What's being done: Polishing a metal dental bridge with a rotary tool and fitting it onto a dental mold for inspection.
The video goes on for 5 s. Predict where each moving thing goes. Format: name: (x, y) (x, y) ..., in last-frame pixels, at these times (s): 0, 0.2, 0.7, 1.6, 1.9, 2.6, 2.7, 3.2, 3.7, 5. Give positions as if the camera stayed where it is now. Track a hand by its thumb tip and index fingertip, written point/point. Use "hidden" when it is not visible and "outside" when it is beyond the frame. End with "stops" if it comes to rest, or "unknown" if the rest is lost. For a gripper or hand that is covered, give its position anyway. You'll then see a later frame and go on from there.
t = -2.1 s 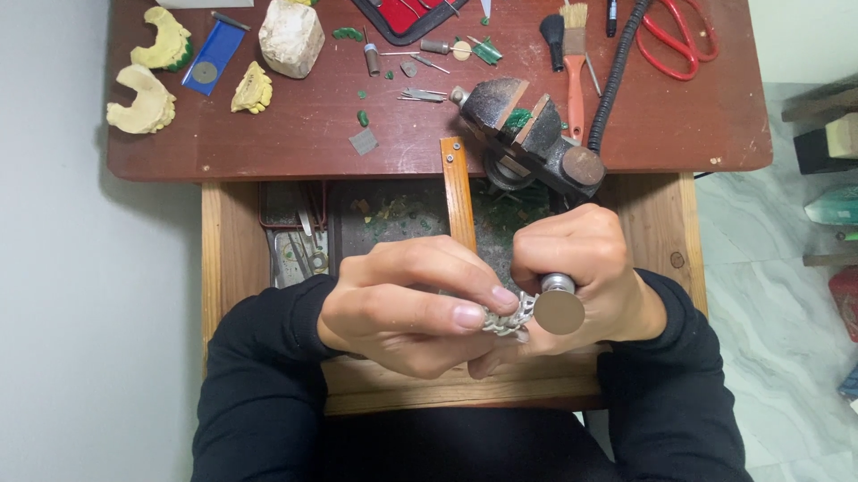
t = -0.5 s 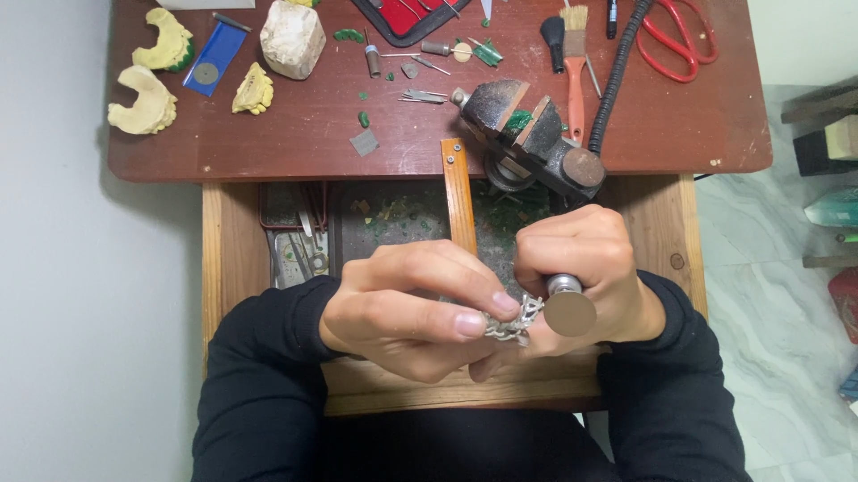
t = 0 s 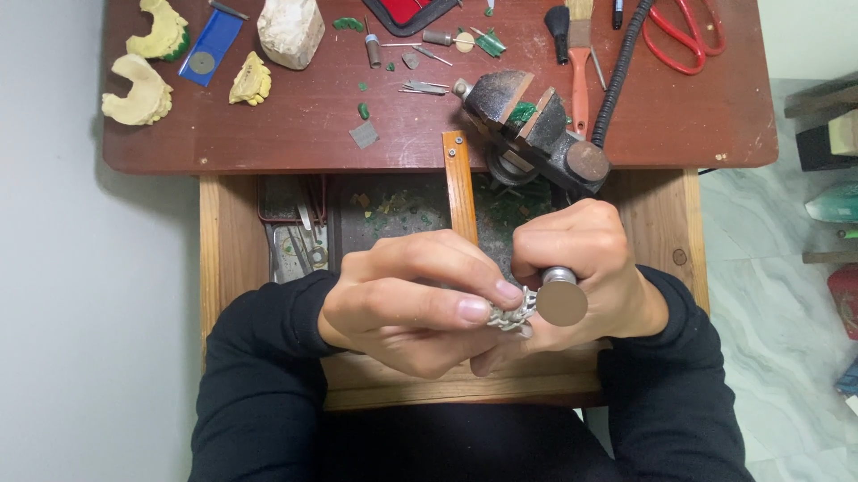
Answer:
silver metal dental bridge: (512, 315) (512, 314) (511, 315) (510, 320) (525, 308) (519, 322) (524, 308) (538, 325) stops
rotary tool with brown disc: (558, 278) (559, 278) (556, 279) (582, 278) (614, 287) (639, 278) (639, 278) (573, 279) (567, 279) (563, 278)
left hand: (512, 332)/(474, 311) (515, 330)/(474, 313) (509, 329)/(477, 320) (517, 336)/(462, 326) (506, 323)/(477, 275) (522, 343)/(506, 292) (518, 332)/(501, 289) (519, 333)/(522, 278) stops
right hand: (489, 366)/(544, 290) (487, 371)/(545, 291) (479, 323)/(546, 292) (497, 329)/(567, 289) (510, 351)/(591, 292) (528, 303)/(608, 285) (530, 296)/(600, 284) (520, 407)/(565, 285) (501, 377)/(555, 285) (497, 353)/(550, 283)

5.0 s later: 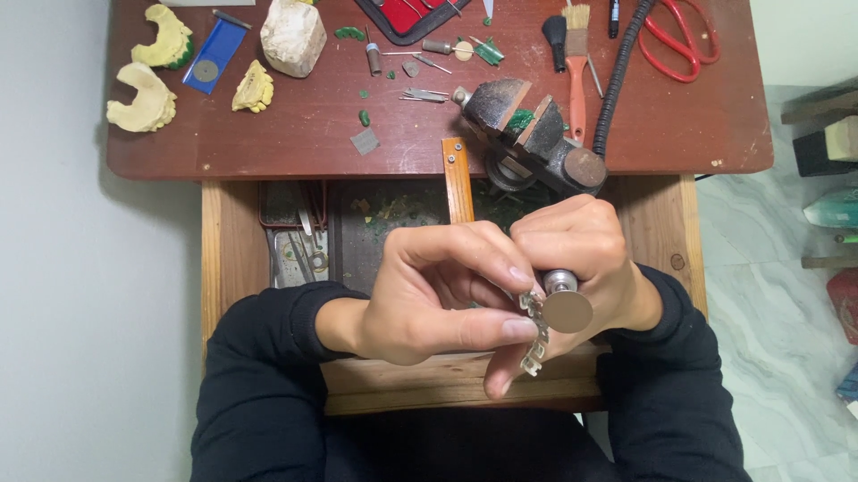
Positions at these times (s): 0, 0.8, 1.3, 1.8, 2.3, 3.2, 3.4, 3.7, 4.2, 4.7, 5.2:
silver metal dental bridge: (538, 333) (539, 333) (541, 335) (540, 336) (541, 335) (541, 334) (538, 331) (524, 308) (521, 315) (523, 313) (531, 314)
rotary tool with brown disc: (560, 283) (560, 279) (561, 280) (565, 278) (561, 278) (567, 275) (575, 274) (609, 286) (653, 301) (661, 322) (667, 334)
left hand: (521, 334)/(518, 287) (519, 333)/(518, 287) (522, 333)/(520, 287) (520, 333)/(519, 287) (522, 330)/(521, 287) (519, 332)/(519, 283) (518, 335)/(514, 284) (505, 324)/(479, 288) (480, 338)/(463, 331) (482, 330)/(466, 333) (499, 330)/(481, 321)
right hand: (495, 357)/(547, 288) (499, 391)/(545, 289) (499, 392)/(548, 288) (496, 337)/(562, 281) (489, 361)/(552, 285) (486, 330)/(561, 281) (499, 366)/(558, 284) (519, 383)/(585, 287) (538, 324)/(580, 292) (534, 303)/(542, 281) (552, 329)/(557, 293)

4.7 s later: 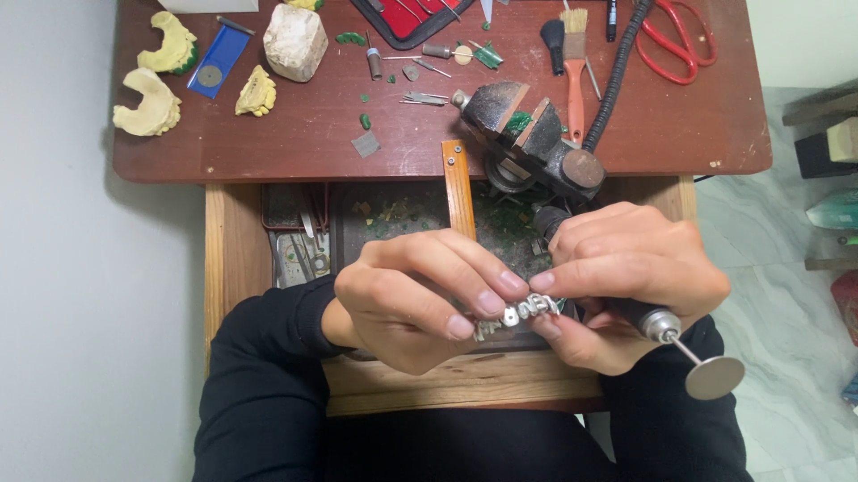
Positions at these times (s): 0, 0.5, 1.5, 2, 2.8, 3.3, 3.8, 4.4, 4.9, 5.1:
silver metal dental bridge: (519, 312) (526, 313) (524, 294) (519, 295) (496, 220) (506, 274) (502, 288) stops
rotary tool with brown disc: (654, 320) (660, 332) (577, 288) (564, 282) (594, 231) (581, 264) (560, 270) stops
left hand: (479, 329)/(463, 331) (495, 329)/(477, 320) (517, 323)/(497, 300) (505, 319)/(499, 294) (491, 239)/(467, 194) (520, 280)/(478, 261) (517, 306)/(482, 280) (508, 295)/(487, 279) stops
right hand: (531, 303)/(538, 280) (548, 328)/(553, 293) (482, 386)/(564, 277) (463, 367)/(558, 277) (555, 228)/(548, 194) (451, 325)/(559, 250) (497, 269)/(553, 256) (484, 291)/(546, 253) (481, 276)/(548, 256) (489, 300)/(547, 255)

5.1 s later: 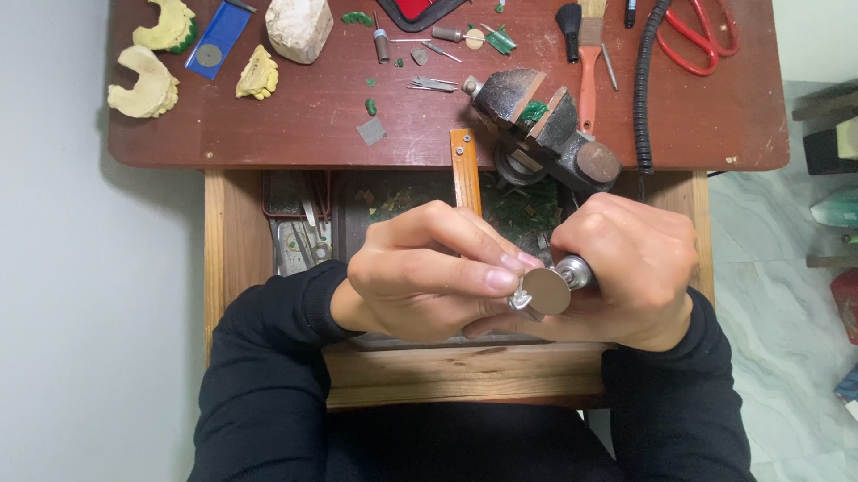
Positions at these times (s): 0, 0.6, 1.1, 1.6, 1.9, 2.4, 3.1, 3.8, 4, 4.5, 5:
rotary tool with brown disc: (574, 272) (587, 270) (576, 275) (572, 275) (570, 274) (592, 273) (573, 276) (584, 277) (577, 279) (572, 280) (603, 279)
left hand: (527, 299)/(506, 283) (529, 311)/(505, 287) (531, 316)/(507, 292) (528, 311)/(510, 293) (529, 310)/(509, 295) (527, 303)/(509, 297) (530, 305)/(508, 294) (533, 308)/(507, 296) (525, 309)/(507, 299) (531, 312)/(510, 301) (548, 319)/(507, 306)
right hand: (501, 300)/(562, 254) (511, 282)/(572, 257) (494, 295)/(563, 263) (521, 283)/(560, 261) (514, 273)/(559, 259) (516, 282)/(573, 262) (527, 263)/(562, 264) (478, 320)/(571, 263) (525, 276)/(565, 263) (510, 277)/(566, 267) (506, 308)/(588, 267)

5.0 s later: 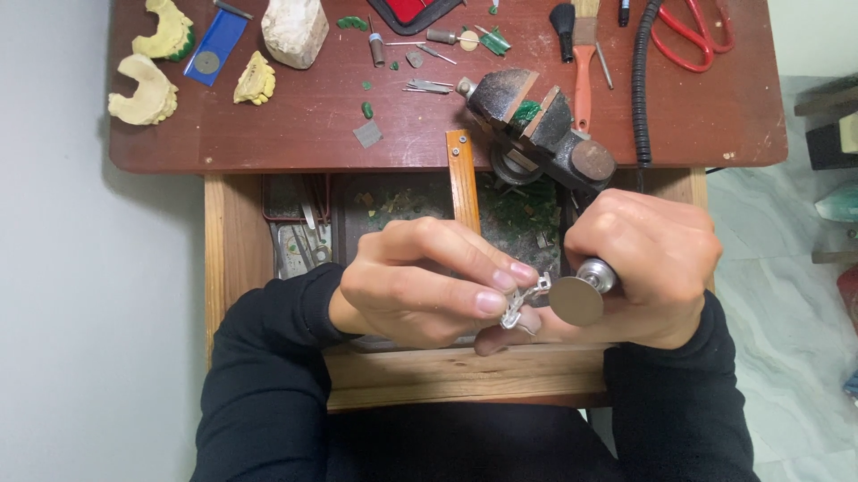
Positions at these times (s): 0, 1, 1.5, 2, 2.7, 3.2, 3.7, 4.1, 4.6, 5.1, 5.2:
rotary tool with brown disc: (595, 277) (580, 287) (568, 278) (569, 275) (575, 276) (570, 276) (587, 273) (575, 276) (568, 275) (582, 274) (579, 276)
left hand: (540, 318)/(497, 305) (520, 315)/(502, 301) (532, 300)/(503, 292) (529, 296)/(503, 292) (534, 296)/(506, 293) (528, 295)/(505, 292) (532, 306)/(505, 295) (536, 309)/(505, 293) (533, 300)/(505, 297) (526, 297)/(501, 294) (526, 308)/(503, 294)
right hand: (499, 307)/(580, 266) (476, 329)/(569, 267) (463, 347)/(562, 263) (468, 325)/(564, 264) (468, 337)/(569, 266) (471, 331)/(564, 266) (476, 317)/(579, 264) (468, 331)/(568, 263) (510, 271)/(558, 264) (532, 253)/(575, 264) (480, 317)/(571, 264)

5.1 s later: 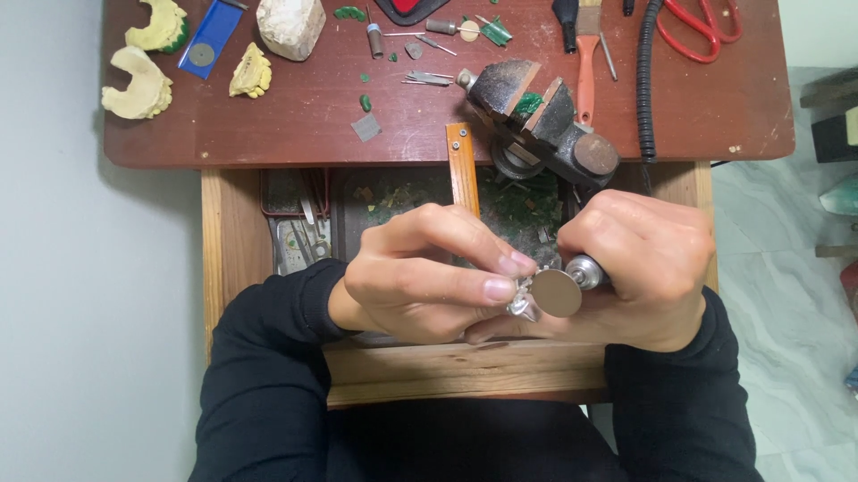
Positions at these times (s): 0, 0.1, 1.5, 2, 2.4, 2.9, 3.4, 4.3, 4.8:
silver metal dental bridge: (523, 295) (523, 294) (523, 292) (517, 296) (518, 297) (514, 294) (517, 304) (511, 309) (515, 314)
rotary tool with brown disc: (585, 272) (582, 273) (591, 274) (574, 275) (575, 273) (616, 287) (617, 298) (636, 303) (593, 287)
left hand: (527, 296)/(502, 293) (528, 307)/(504, 294) (528, 310)/(500, 295) (518, 307)/(501, 298) (522, 305)/(502, 296) (514, 316)/(472, 303) (477, 317)/(467, 314) (484, 313)/(478, 314) (521, 329)/(489, 309)
right hand: (534, 250)/(578, 261) (481, 315)/(573, 261) (495, 292)/(579, 261) (490, 296)/(567, 261) (513, 264)/(568, 260) (490, 341)/(603, 270) (481, 362)/(603, 285) (536, 306)/(597, 277) (501, 337)/(576, 269)

